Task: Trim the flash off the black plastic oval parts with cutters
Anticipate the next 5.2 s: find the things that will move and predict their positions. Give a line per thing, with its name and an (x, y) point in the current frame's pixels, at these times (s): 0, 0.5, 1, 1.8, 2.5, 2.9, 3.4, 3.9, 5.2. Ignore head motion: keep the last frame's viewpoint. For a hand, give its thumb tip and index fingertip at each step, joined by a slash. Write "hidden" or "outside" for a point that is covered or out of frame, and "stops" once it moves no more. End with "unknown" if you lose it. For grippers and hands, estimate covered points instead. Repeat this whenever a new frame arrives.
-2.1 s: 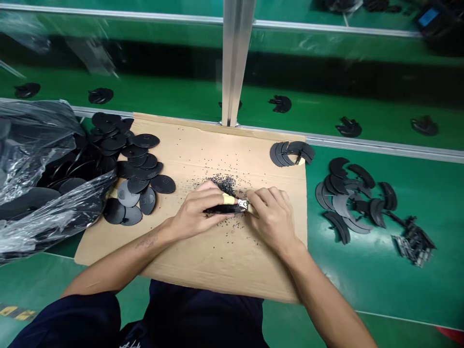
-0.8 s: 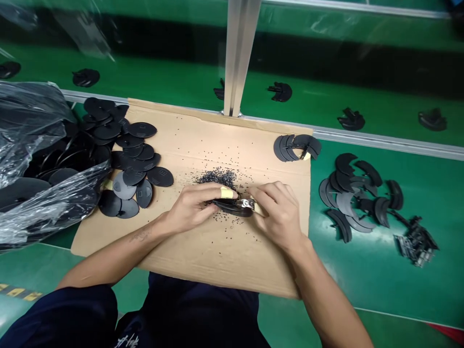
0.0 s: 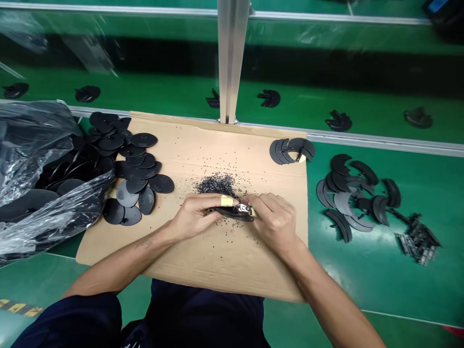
yellow-handled cutters: (247, 209) (241, 201) (245, 199) (254, 211) (269, 199) (275, 194) (265, 199) (265, 201) (260, 214)
black oval plastic assembly: (232, 212) (158, 114) (147, 82) (113, 95) stops
black layered plastic part: (214, 100) (214, 100) (214, 100) (198, 125) (245, 198) (249, 196) (242, 199) (243, 197) (237, 205)
black oval plastic disc: hidden hidden hidden hidden (148, 128) (224, 179) (223, 196) (225, 196) (216, 204)
left hand: (224, 206)/(238, 202) (161, 112)/(166, 118) (166, 91)/(163, 81) (185, 127)/(187, 129) (149, 129)/(154, 130) (216, 181)/(226, 173) (227, 195)/(228, 180) (228, 197)/(230, 177) (232, 207)/(237, 193)
right hand: (251, 197)/(242, 199) (238, 200)/(236, 189) (254, 195)/(240, 183) (254, 199)/(243, 184) (249, 193)/(261, 206) (253, 191)/(262, 200) (245, 193)/(253, 200) (242, 196)/(249, 200) (244, 205)/(238, 202)

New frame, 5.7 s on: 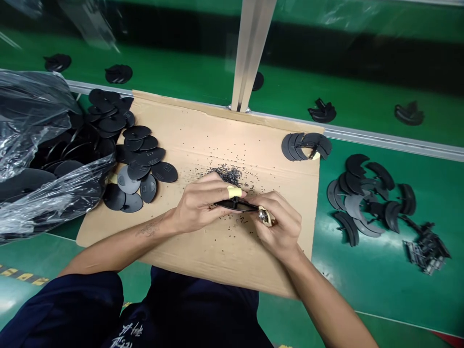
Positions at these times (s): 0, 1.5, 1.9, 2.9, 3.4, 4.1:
yellow-handled cutters: (265, 217) (274, 213) (255, 206) (253, 211) (256, 204) (253, 205)
black layered plastic part: (239, 205) (234, 204) (234, 204) (232, 197) (239, 203) (240, 206)
black oval plastic disc: (228, 203) (228, 204) (230, 204) (230, 197) (235, 203) (237, 206)
left hand: (242, 206)/(253, 194) (242, 209)/(246, 197) (240, 212)/(247, 201) (229, 196)/(238, 192) (231, 198)/(245, 194) (229, 202)/(243, 196)
right hand: (251, 207)/(246, 204) (253, 204)/(252, 199) (252, 201)/(244, 194) (250, 203)/(243, 200) (258, 196)/(250, 193) (261, 195)/(252, 196)

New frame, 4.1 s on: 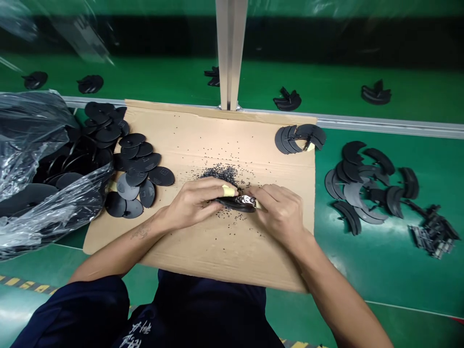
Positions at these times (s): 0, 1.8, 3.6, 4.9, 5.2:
black layered plastic part: (236, 203) (133, 81) stops
black layered plastic part: (212, 76) (204, 82) (234, 191) (237, 192) (237, 193)
left hand: (224, 200)/(238, 193) (201, 75)/(192, 81) (115, 108)/(109, 103) unknown
right hand: (256, 191)/(248, 192) (256, 205)/(248, 192) (258, 196)/(242, 191) stops

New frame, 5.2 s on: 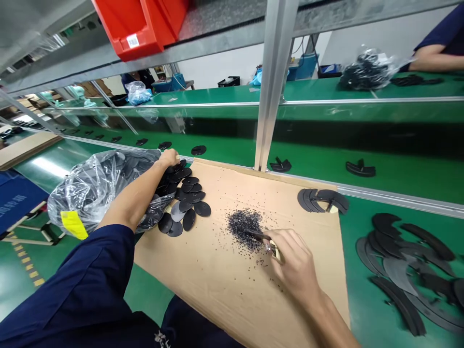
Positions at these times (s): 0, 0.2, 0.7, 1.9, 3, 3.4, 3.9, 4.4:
yellow-handled cutters: (274, 250) (272, 249) (289, 240) (283, 241) (272, 252) (273, 253) (276, 251) (273, 259)
black layered plastic part: (257, 234) (256, 234) (266, 235) (260, 234) (251, 240) (252, 241) (246, 239) (242, 252)
black oval plastic disc: hidden (176, 162) (238, 208) (250, 229) (241, 235) (242, 239) (242, 238) (239, 253)
right hand: (275, 243)/(261, 234) (274, 243)/(261, 234) (268, 231)/(279, 245) (262, 233)/(264, 235) (260, 247)/(256, 241) (259, 247)/(256, 242) (257, 244)/(257, 238) (253, 252)/(254, 249)

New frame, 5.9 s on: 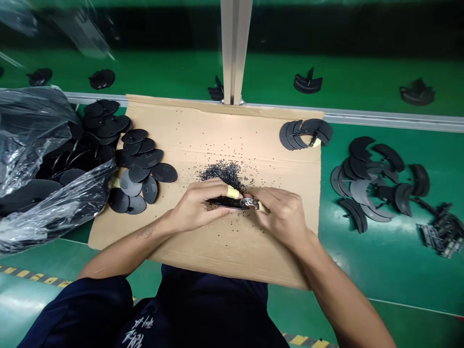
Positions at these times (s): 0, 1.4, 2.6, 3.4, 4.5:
yellow-handled cutters: (253, 203) (260, 192) (252, 202) (257, 192) (263, 197)
black layered plastic part: (228, 202) (231, 196) (232, 203) (204, 155) (131, 71)
black oval plastic disc: (225, 202) (227, 196) (229, 204) (203, 155) hidden
left hand: (237, 208)/(242, 198) (223, 191)/(236, 189) (228, 199)/(240, 196) (201, 151)/(197, 156) (194, 98)/(199, 102)
right hand: (254, 197)/(246, 197) (259, 189)/(252, 176) (264, 192)/(255, 194) (257, 189)/(257, 186) (265, 188)/(255, 177)

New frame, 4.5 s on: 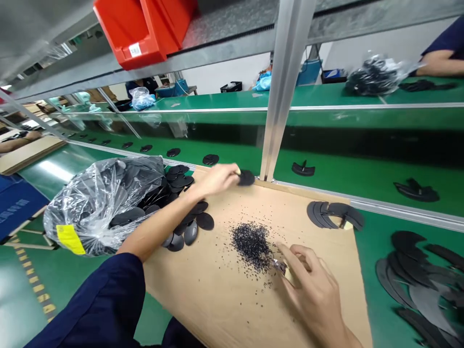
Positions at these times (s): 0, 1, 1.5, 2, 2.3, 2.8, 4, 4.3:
yellow-handled cutters: (283, 270) (285, 270) (298, 267) (294, 268) (291, 269) (290, 271) (287, 286) (290, 276)
black layered plastic part: (245, 178) (267, 254) (276, 267) (275, 266) (271, 265) (268, 263) (260, 266) (259, 259)
black oval plastic disc: hidden (183, 176) (258, 248) (258, 256) (258, 257) (257, 257) (250, 263) (250, 259)
left hand: (236, 179)/(238, 181) (178, 174)/(182, 170) (243, 240)/(252, 247) (265, 260)/(275, 240) (261, 256)/(272, 239) (261, 257)/(266, 250) (262, 269)/(272, 257) (259, 265)/(267, 249)
right hand: (285, 261)/(276, 247) (274, 264)/(273, 260) (278, 256)/(276, 260) (273, 261)/(273, 262) (271, 260)/(275, 268) (268, 262)/(272, 266) (265, 273)/(265, 270) (268, 265)/(271, 257)

